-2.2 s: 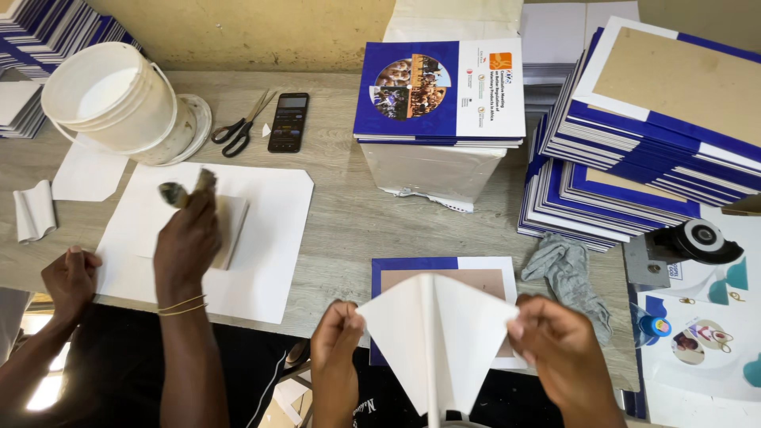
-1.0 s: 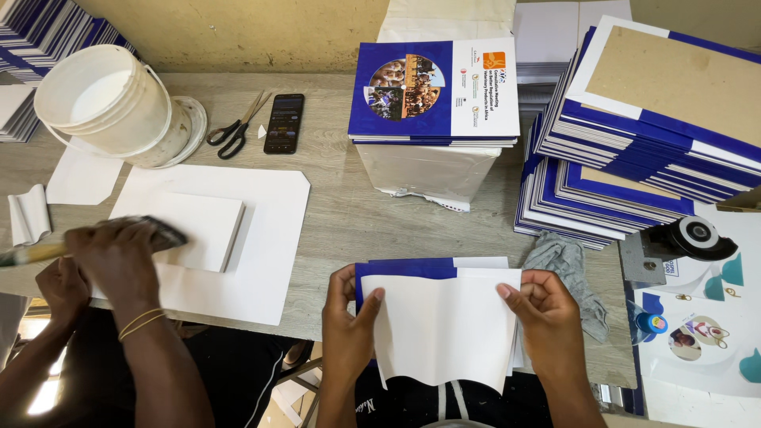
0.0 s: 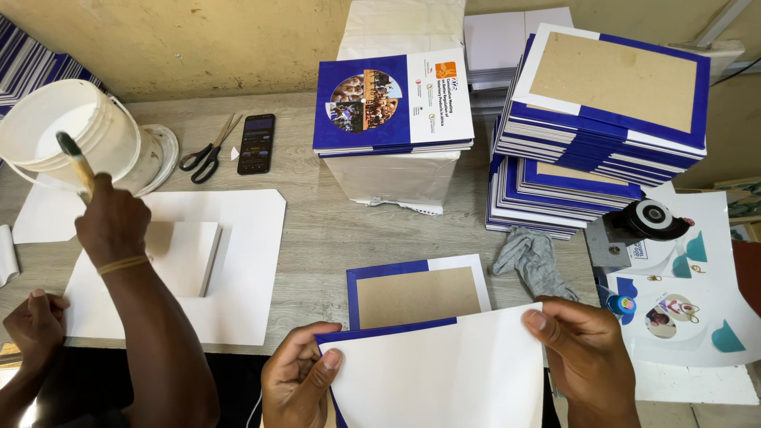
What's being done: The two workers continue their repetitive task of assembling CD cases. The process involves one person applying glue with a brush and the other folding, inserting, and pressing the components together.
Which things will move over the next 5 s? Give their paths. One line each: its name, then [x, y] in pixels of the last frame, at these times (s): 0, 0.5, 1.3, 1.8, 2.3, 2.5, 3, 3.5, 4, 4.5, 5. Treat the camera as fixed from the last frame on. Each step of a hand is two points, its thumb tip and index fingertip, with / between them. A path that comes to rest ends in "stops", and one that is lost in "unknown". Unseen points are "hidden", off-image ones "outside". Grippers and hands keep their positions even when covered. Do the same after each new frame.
white paper sheet: [438, 374] [444, 379] [455, 382] [430, 391] [454, 383] [457, 381] [438, 383] [443, 336] [403, 297] [431, 292] [432, 320]
blue and white cover board: [432, 365] [438, 370] [450, 374] [425, 383] [449, 374] [452, 372] [433, 375] [439, 331] [399, 296] [428, 291] [430, 319]
left hand: [339, 358]/[338, 333] [347, 365]/[348, 348] [348, 359]/[359, 350] [321, 360]/[327, 348] [342, 358]/[353, 349] [345, 359]/[359, 349] [333, 357]/[341, 341] [364, 337]/[373, 335] [334, 322]/[340, 308] [378, 354]/[380, 316] [412, 367]/[383, 320]
right hand: [530, 319]/[543, 352] [535, 319]/[542, 345] [547, 316]/[553, 345] [527, 335]/[548, 369] [548, 317]/[541, 331] [548, 316]/[549, 338] [532, 329]/[551, 358] [530, 290]/[547, 322] [493, 336]/[492, 358] [523, 328]/[505, 309] [527, 271]/[527, 262]

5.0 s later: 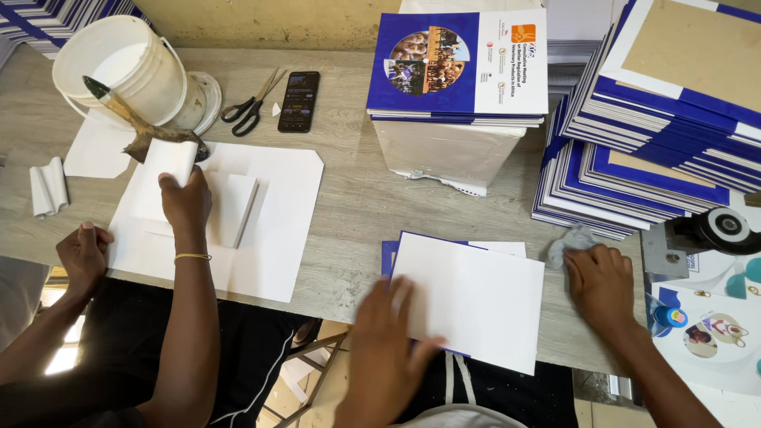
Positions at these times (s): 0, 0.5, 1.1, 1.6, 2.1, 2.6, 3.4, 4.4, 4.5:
blue and white cover board: [465, 301] [465, 304] [460, 303] [455, 312] [457, 296] [457, 300] [454, 295] [471, 301] [468, 297]
grey cloth rag: [572, 247] [392, 283] [413, 223] [396, 225] [521, 373] [415, 320] [513, 307] [552, 248] [552, 248]
left hand: [441, 346]/[416, 294] [304, 208]/[331, 206] [511, 373]/[504, 323] [511, 375]/[497, 323] [509, 377]/[497, 321] [357, 269]/[406, 260] [353, 264]/[396, 261] [369, 286]/[368, 252] [379, 275]/[372, 242]
right hand: [569, 266]/[570, 257] [389, 301]/[409, 297] [427, 232]/[446, 250] [409, 226]/[425, 243] [529, 375]/[546, 405] [427, 328]/[433, 348] [528, 305]/[542, 335] [556, 293]/[563, 285] [564, 274]/[570, 263]

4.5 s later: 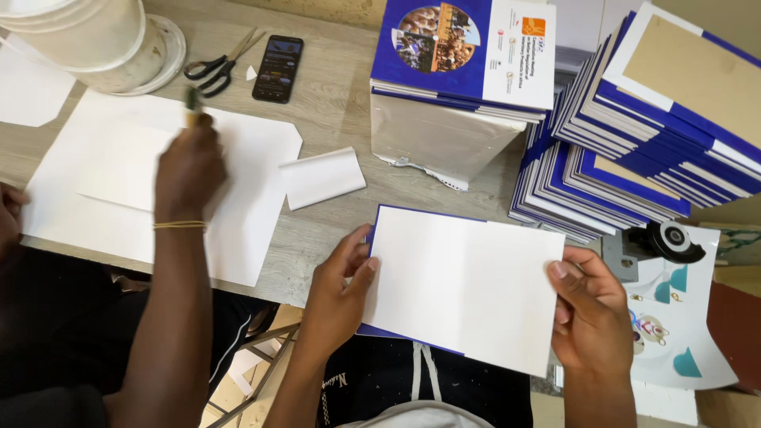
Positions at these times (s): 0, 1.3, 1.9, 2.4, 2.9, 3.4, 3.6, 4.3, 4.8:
white paper sheet: [463, 289] [478, 47] stops
blue and white cover board: [460, 288] [476, 46] stops
white paper sheet: [322, 177] [359, 197] [425, 341] [435, 291] [439, 290] [456, 321] [459, 328] [479, 351] [460, 358]
blue and white cover board: hidden [443, 284] [443, 284] [443, 284] [438, 283] [459, 310] [462, 318] [481, 342] [466, 351]
left hand: [374, 259]/[365, 225] [353, 201]/[356, 197] [384, 316]/[377, 315] [370, 249]/[356, 239] [380, 253]/[355, 227] [369, 274]/[368, 251] [371, 280]/[369, 259] [383, 299]/[388, 293] [348, 303]/[350, 287]
right hand: [557, 270]/[560, 260] [515, 284]/[513, 269] [494, 347]/[496, 344] [499, 261]/[506, 265] [495, 275]/[512, 252] [551, 288]/[545, 299] [556, 295]/[552, 299] [582, 308]/[580, 326] [577, 333]/[578, 357]

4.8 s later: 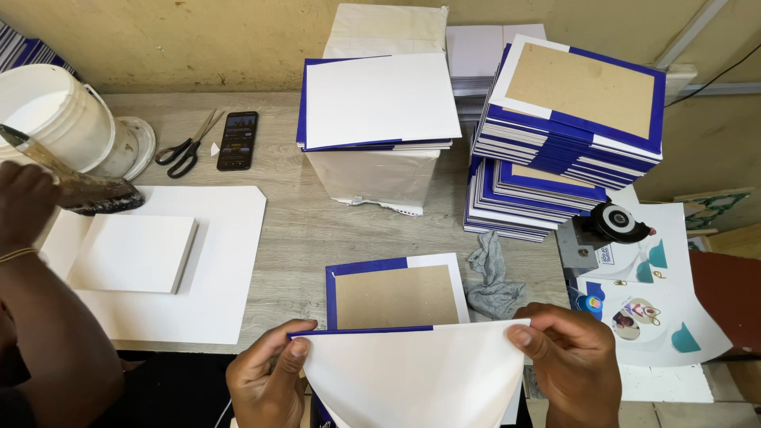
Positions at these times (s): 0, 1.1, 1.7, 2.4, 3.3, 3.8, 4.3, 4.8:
white paper sheet: [413, 378] [437, 339] [406, 279] [433, 272] [409, 311] stops
blue and white cover board: [409, 370] [431, 334] [402, 278] [429, 271] [405, 310] stops
grey cloth rag: [492, 279] [492, 279] [492, 279] [492, 279] [492, 279] [386, 306] [274, 327] [283, 313]
left hand: [305, 347]/[310, 331] [355, 324]/[361, 322] [341, 317]/[342, 302] [368, 336]/[351, 287] [338, 335]/[328, 311] [446, 383]/[429, 336] [448, 378]/[417, 336] [446, 377]/[422, 331]
right hand: [514, 333]/[524, 354] [525, 288]/[524, 300] [494, 320]/[483, 329] [512, 314]/[497, 299] [501, 305]/[501, 278] [429, 317]/[447, 297] [340, 323]/[339, 328] [339, 302]/[348, 305]

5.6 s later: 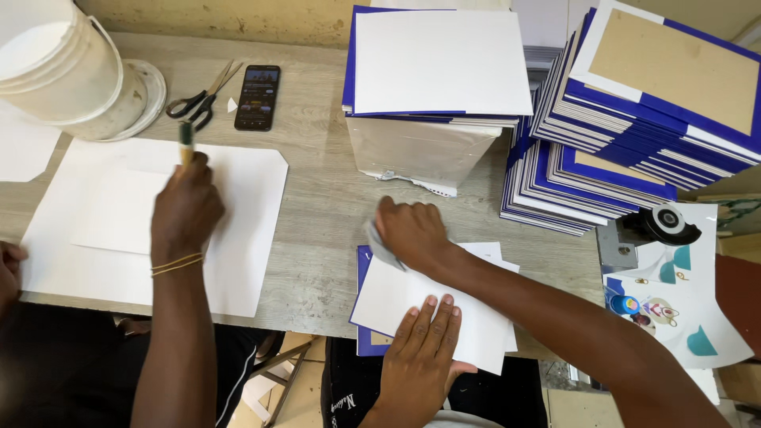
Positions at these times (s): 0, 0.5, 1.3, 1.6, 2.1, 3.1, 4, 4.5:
blue and white cover board: [433, 302] [431, 296] [438, 291] [437, 290] [429, 296] [433, 295] [458, 62] [440, 84]
grey cloth rag: [384, 243] [488, 414] [494, 341] [449, 333] [471, 269] [539, 259] [540, 279] [540, 279]
stack of printed blue and white covers: [433, 119] [433, 119] [433, 119] [433, 119] [433, 119] [433, 119] [433, 119] [441, 85]
left hand: [481, 374]/[458, 316] [477, 377]/[457, 318] [330, 281]/[390, 276] [335, 281]/[389, 276] [445, 357]/[432, 299] [385, 285]/[388, 251] [356, 111]/[358, 65] [380, 114]/[350, 82]
right hand: [396, 222]/[401, 231] [493, 387]/[509, 407] [477, 376]/[486, 385] [436, 364]/[449, 369] [483, 261]/[497, 273] [535, 243]/[555, 242] [537, 125]/[545, 103] [494, 128]/[509, 102]

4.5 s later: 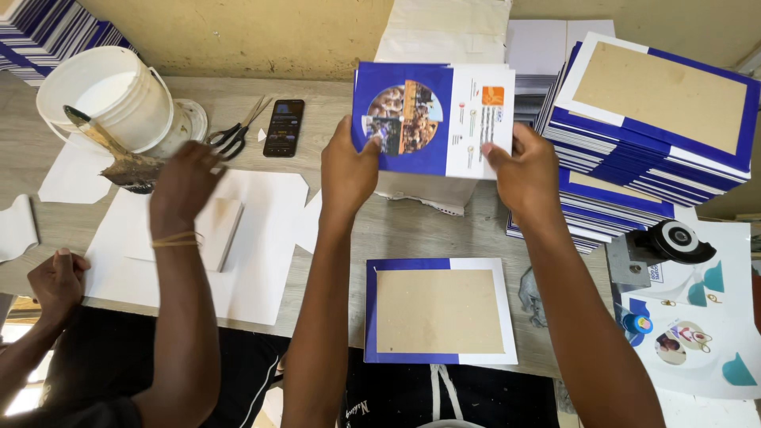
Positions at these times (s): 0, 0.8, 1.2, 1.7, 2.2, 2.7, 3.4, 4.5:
blue and white cover board: [433, 119] [455, 304] [459, 306] [441, 124] [434, 100] [431, 93] stops
white paper sheet: [309, 222] [309, 222] [309, 222] [309, 222] [309, 222] [309, 222] [358, 225] [434, 331]
stack of printed blue and white covers: [433, 120] [455, 284] [458, 295] [442, 124] [435, 102] [431, 95] stops
left hand: [380, 147]/[354, 121] [395, 301]/[378, 261] [396, 307]/[378, 296] [368, 83]/[328, 65] [409, 71]/[375, 52] [330, 112]/[316, 105] [344, 223]/[344, 228] [361, 285]/[360, 296]
right hand: [483, 155]/[497, 131] [495, 308]/[519, 262] [500, 310]/[522, 290] [490, 106]/[564, 60] [441, 74]/[482, 39] [438, 81]/[460, 39] [466, 220]/[464, 209] [506, 294]/[512, 304]

